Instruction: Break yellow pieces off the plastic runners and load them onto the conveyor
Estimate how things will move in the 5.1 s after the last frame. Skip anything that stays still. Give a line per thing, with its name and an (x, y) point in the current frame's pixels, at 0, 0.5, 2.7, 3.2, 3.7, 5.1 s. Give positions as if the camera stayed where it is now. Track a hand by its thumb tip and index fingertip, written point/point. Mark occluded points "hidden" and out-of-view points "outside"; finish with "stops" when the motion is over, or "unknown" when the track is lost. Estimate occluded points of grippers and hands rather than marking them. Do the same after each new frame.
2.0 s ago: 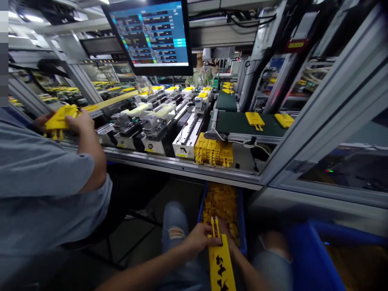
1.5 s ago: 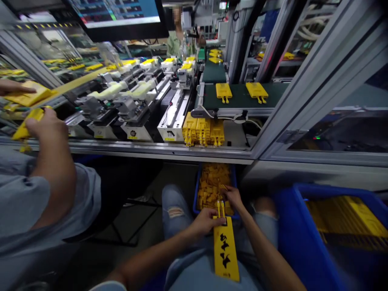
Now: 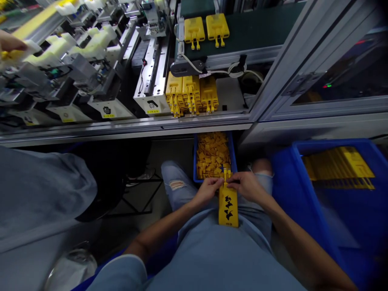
yellow printed plastic case: (217, 26) (217, 26) (250, 38) (234, 148) (220, 194) hidden
left hand: (225, 179)/(228, 187) (226, 191)/(221, 190) (243, 58)/(251, 47) (232, 144)/(225, 142) (216, 178)/(214, 174) unknown
right hand: (228, 185)/(225, 184) (224, 189)/(231, 192) unknown

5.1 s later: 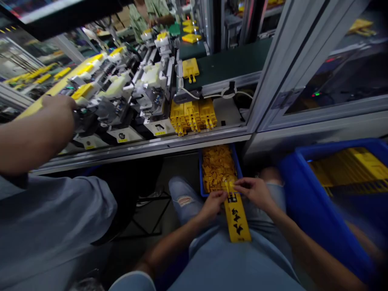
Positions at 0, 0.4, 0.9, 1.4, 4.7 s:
yellow printed plastic case: (190, 68) (190, 68) (190, 68) (190, 68) (205, 75)
small yellow plastic cap: (230, 186) (232, 196) (234, 197) (231, 199) hidden
right hand: (234, 188)/(234, 187) (234, 197)/(233, 196) (234, 195)/(234, 195) (232, 198)/(232, 193) (215, 176)/(215, 177)

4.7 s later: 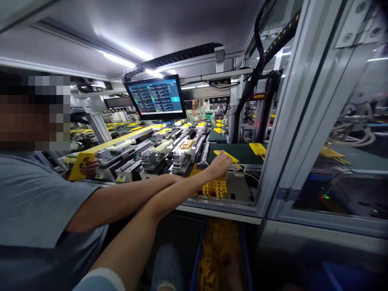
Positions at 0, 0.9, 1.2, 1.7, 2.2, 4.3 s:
yellow printed plastic case: (227, 157) outside outside outside outside outside
small yellow plastic cap: hidden (272, 281) (261, 287) outside outside hidden
left hand: (231, 162)/(231, 163) outside outside outside outside outside
right hand: (221, 261)/(221, 263) (265, 280)/(270, 279) outside/(256, 283) outside outside unknown

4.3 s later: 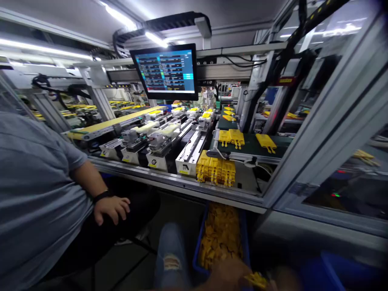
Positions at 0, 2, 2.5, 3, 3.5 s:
yellow printed plastic case: (236, 135) (254, 136) (257, 216) outside outside
left hand: (249, 289)/(252, 281) (251, 138)/(255, 139) (251, 188)/(254, 190) outside (247, 288)/(243, 282)

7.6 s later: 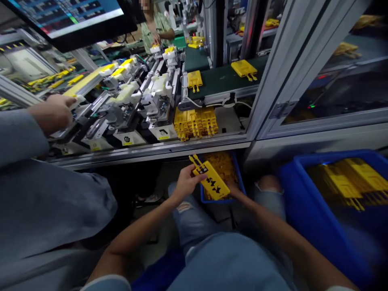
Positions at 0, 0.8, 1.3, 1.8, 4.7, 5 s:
yellow printed plastic case: (212, 181) (237, 222) (239, 222) (239, 224) hidden hidden
left hand: (209, 175)/(205, 171) (236, 214)/(237, 205) (238, 214)/(239, 205) (238, 203)/(237, 206) (206, 136)/(211, 128) (198, 76)/(193, 81)

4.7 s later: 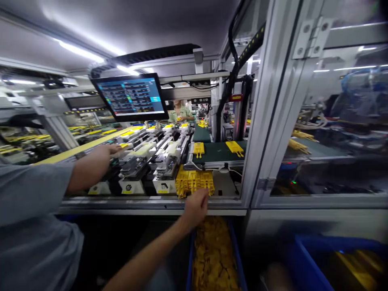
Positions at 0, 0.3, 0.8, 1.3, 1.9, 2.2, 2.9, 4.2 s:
yellow printed plastic case: (199, 148) (199, 148) (221, 156) (213, 159) outside outside outside outside
small yellow plastic cap: hidden hidden hidden hidden (245, 254) (241, 280) outside hidden
left hand: (206, 198)/(211, 192) (205, 150)/(201, 152) (224, 170)/(230, 158) (208, 156)/(206, 149) outside/(224, 290) outside outside outside

